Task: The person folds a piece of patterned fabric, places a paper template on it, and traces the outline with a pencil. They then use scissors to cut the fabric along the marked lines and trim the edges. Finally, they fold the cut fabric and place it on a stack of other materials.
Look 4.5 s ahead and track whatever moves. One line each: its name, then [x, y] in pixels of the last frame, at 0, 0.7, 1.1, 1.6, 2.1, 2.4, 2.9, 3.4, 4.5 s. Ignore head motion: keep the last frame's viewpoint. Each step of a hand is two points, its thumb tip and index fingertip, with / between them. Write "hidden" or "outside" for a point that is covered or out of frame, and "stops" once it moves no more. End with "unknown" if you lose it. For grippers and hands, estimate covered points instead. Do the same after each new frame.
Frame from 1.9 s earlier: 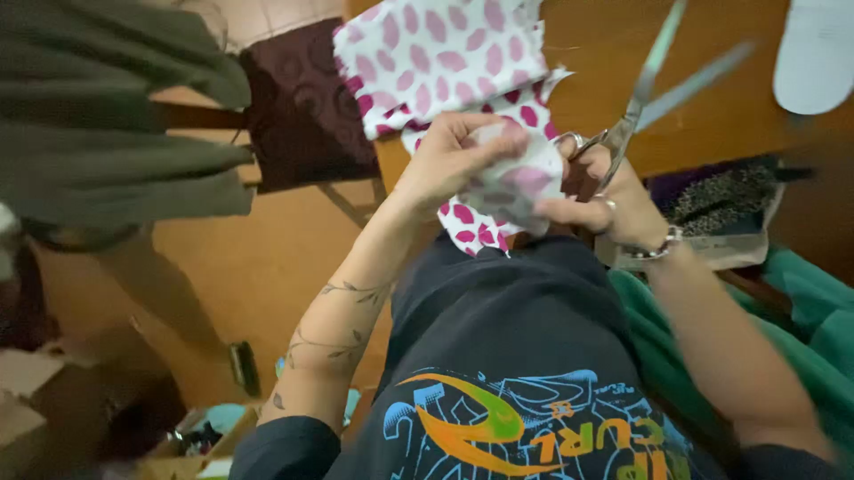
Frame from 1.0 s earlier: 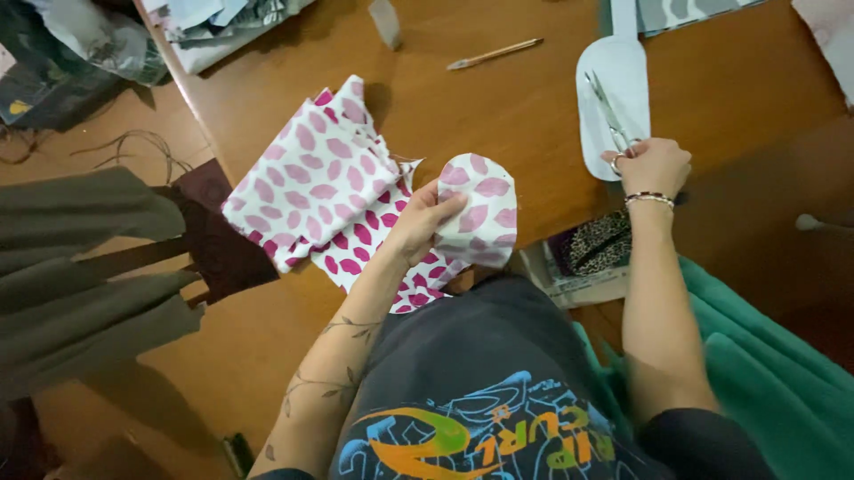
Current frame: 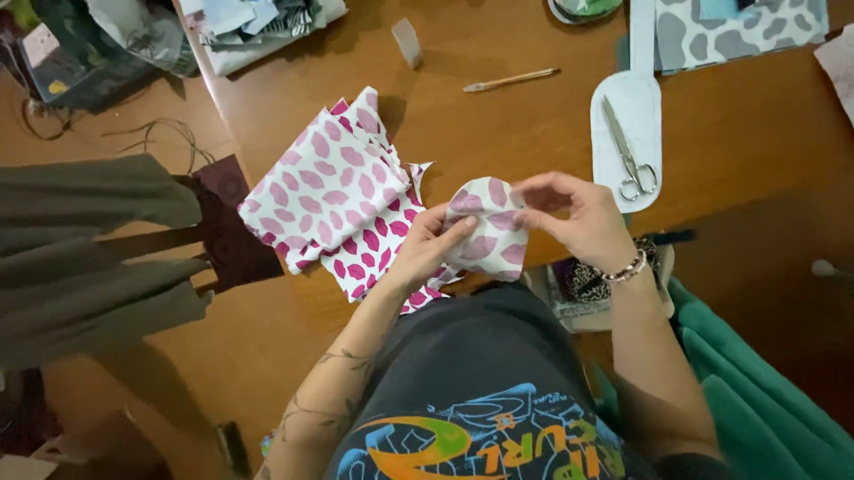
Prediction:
oval lip-print fabric cutout: [487, 228] [474, 218] [449, 226] [466, 233] [438, 219] [393, 226] [417, 241] [416, 243] [429, 219]
left hand: [476, 217]/[484, 212] [464, 236]/[463, 204] [451, 247]/[441, 190] [464, 265]/[446, 196] [407, 251]/[413, 251] [397, 237]/[393, 230] [411, 255]/[420, 246] [409, 263]/[429, 246] [428, 265]/[414, 219]
right hand: [509, 217]/[513, 187] [528, 199]/[529, 201] [448, 242]/[451, 236] [481, 165]/[481, 172] [541, 127]/[543, 132] [450, 227]/[456, 223] [411, 240]/[415, 241] [422, 251]/[424, 248] [428, 253]/[430, 245]

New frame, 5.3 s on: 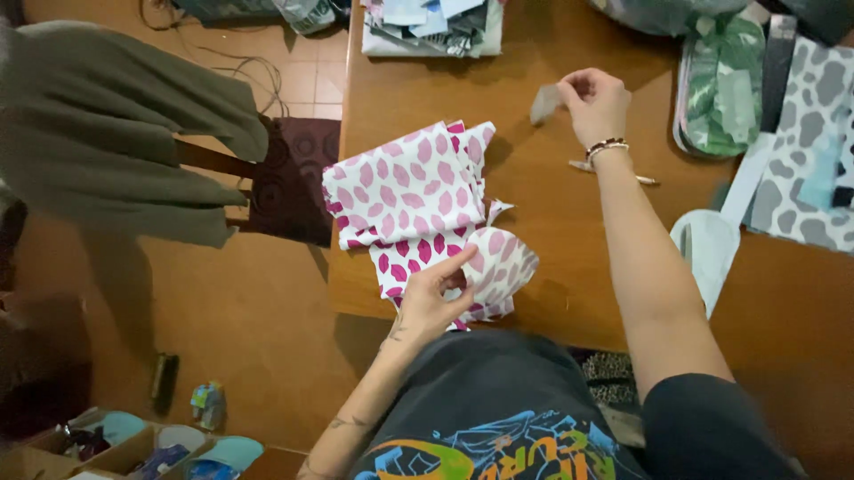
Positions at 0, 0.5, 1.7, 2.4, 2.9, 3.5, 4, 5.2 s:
oval lip-print fabric cutout: [498, 267] [502, 253] [522, 202] [712, 79] [699, 68] [735, 87] [706, 123] [734, 75]
small translucent plastic sheet: [737, 104] [737, 104] [737, 104] hidden hidden [834, 65] [755, 128] [727, 77]
left hand: [474, 287]/[474, 246] [480, 261]/[483, 234] [491, 195]/[494, 170] [682, 169]/[700, 152] [683, 126]/[690, 113] [723, 133]/[711, 98] [698, 146]/[706, 106] [651, 108]/[655, 88]
right hand: [561, 86]/[561, 86] [559, 82]/[562, 85] [543, 208]/[538, 203] [750, 61]/[756, 68] [718, 83]/[708, 89] [840, 41]/outside [770, 106]/[779, 113] [706, 82]/[746, 56]

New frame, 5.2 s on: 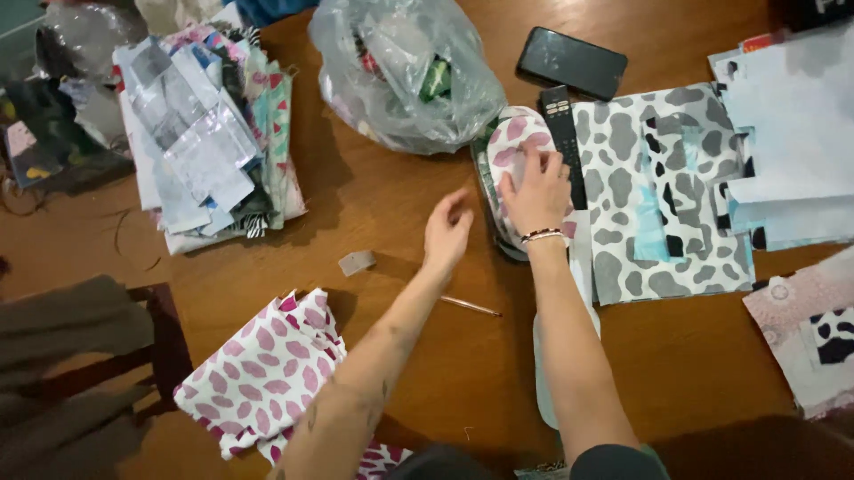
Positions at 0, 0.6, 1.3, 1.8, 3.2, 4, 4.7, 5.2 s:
oval lip-print fabric cutout: [526, 167] [524, 163] [548, 187] [535, 166] [544, 167] [534, 171] [543, 174] [533, 181]
green leaf-print fabric cutout: [486, 173] [486, 173] [515, 156] [505, 161] [514, 176] [492, 165] [506, 182] [494, 186]
small translucent plastic sheet: [523, 167] [522, 167] [551, 163] [546, 164] [558, 160] [551, 163] [559, 163] [553, 170]
left hand: [470, 213]/[467, 189] [469, 151]/[461, 142] [523, 207]/[519, 201] [532, 205]/[531, 205] [508, 210]/[499, 207] [531, 206]/[514, 186] [507, 216]/[505, 226] [498, 275]/[499, 270]
right hand: [506, 177]/[527, 149] [502, 187]/[535, 148] [537, 170]/[548, 163] [513, 188]/[538, 169] [549, 180]/[545, 165] [505, 192]/[535, 166] [532, 184]/[540, 166] [545, 163]/[538, 164]

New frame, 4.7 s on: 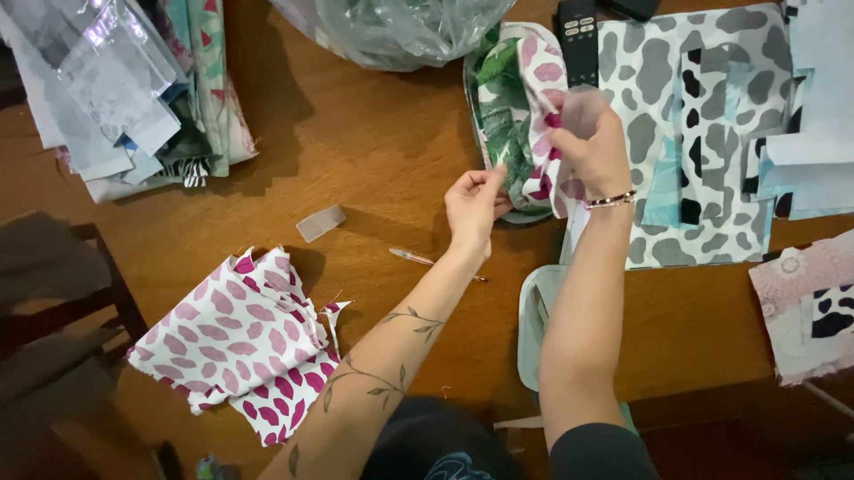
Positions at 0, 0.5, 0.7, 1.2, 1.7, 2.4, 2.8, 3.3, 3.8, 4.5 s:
oval lip-print fabric cutout: [550, 117] [537, 127] [526, 120] [549, 130] [549, 130] hidden hidden hidden hidden hidden
large folded lip-print fabric: [240, 343] [240, 343] [240, 343] [240, 343] [240, 350] [255, 350] [249, 355] [258, 335] stops
narrow white paper strip template: [571, 237] [571, 237] [571, 237] [571, 237] [571, 237] [571, 237] [571, 237] [571, 237] [571, 237] [539, 190]
small translucent plastic sheet: [579, 113] [571, 121] [534, 104] hidden hidden hidden hidden hidden hidden hidden
left hand: [502, 168]/[498, 179] [486, 239]/[489, 234] [449, 292]/[455, 292] [282, 416]/[270, 409] [352, 390]/[289, 347] [346, 345]/[298, 323] [340, 334]/[285, 314] [325, 327]/[269, 322] [352, 379]/[324, 345] [352, 384]/[326, 348]
right hand: [537, 132]/[549, 107] [556, 106]/[546, 106] [515, 116]/[544, 77] [450, 212]/[459, 194] [356, 401]/[372, 358] [435, 392]/[437, 390] [496, 330]/[490, 327] [408, 283]/[399, 275] [520, 276]/[533, 264] [526, 197]/[553, 181]

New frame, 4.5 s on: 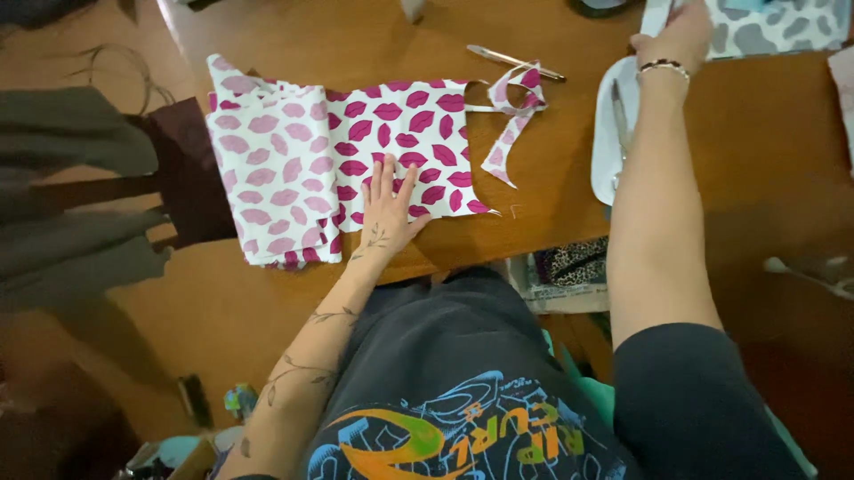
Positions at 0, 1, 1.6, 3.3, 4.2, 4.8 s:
orange ballpoint pen: [515, 61] [515, 61] [515, 61] hidden [518, 107] [517, 110]
narrow white paper strip template: [655, 17] [455, 133] [457, 126] [457, 125] [456, 129] [456, 132]
left hand: [428, 215]/[414, 164] [462, 154]/[459, 116] [467, 162]/[460, 116] [471, 167]/[460, 117] [473, 173]/[462, 114] [471, 179]/[461, 109]
right hand: [629, 42]/[665, 17] [462, 159]/[469, 157] [467, 147]/[471, 138] unknown

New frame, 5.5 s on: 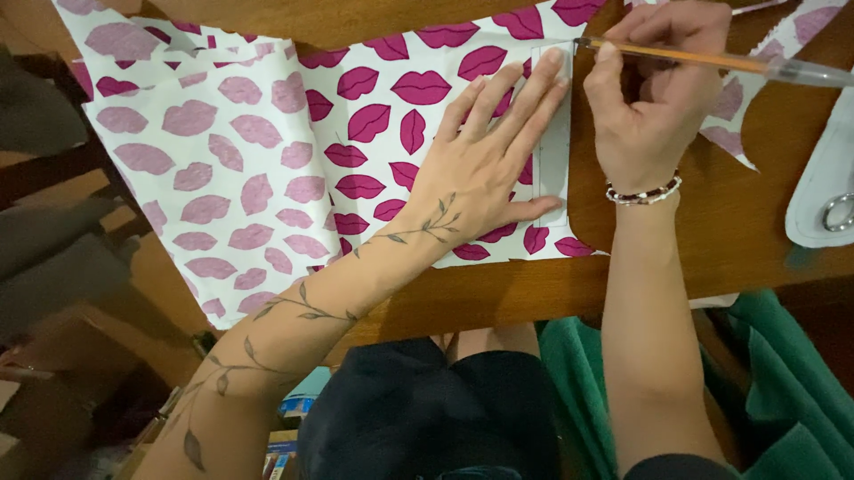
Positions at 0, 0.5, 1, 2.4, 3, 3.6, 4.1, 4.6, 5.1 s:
orange ballpoint pen: [714, 60] [685, 52] [682, 48] [665, 72] [635, 121] [638, 134] [634, 142] [614, 200] [610, 238]
left hand: [557, 200]/[561, 80] [559, 200]/[558, 82] [559, 203]/[555, 84] [559, 205]/[552, 85] [561, 204]/[550, 88] [564, 209]/[537, 82] [559, 202]/[543, 79] [567, 215]/[545, 79] [565, 214]/[568, 100]
right hand: [611, 32]/[637, 34] [581, 41]/[599, 39] [575, 38]/[590, 39] [555, 69]/[565, 66] [556, 88]/[557, 94] [558, 101]/[561, 106] [554, 120]/[558, 124] [557, 169]/[553, 172] [555, 206]/[553, 211]

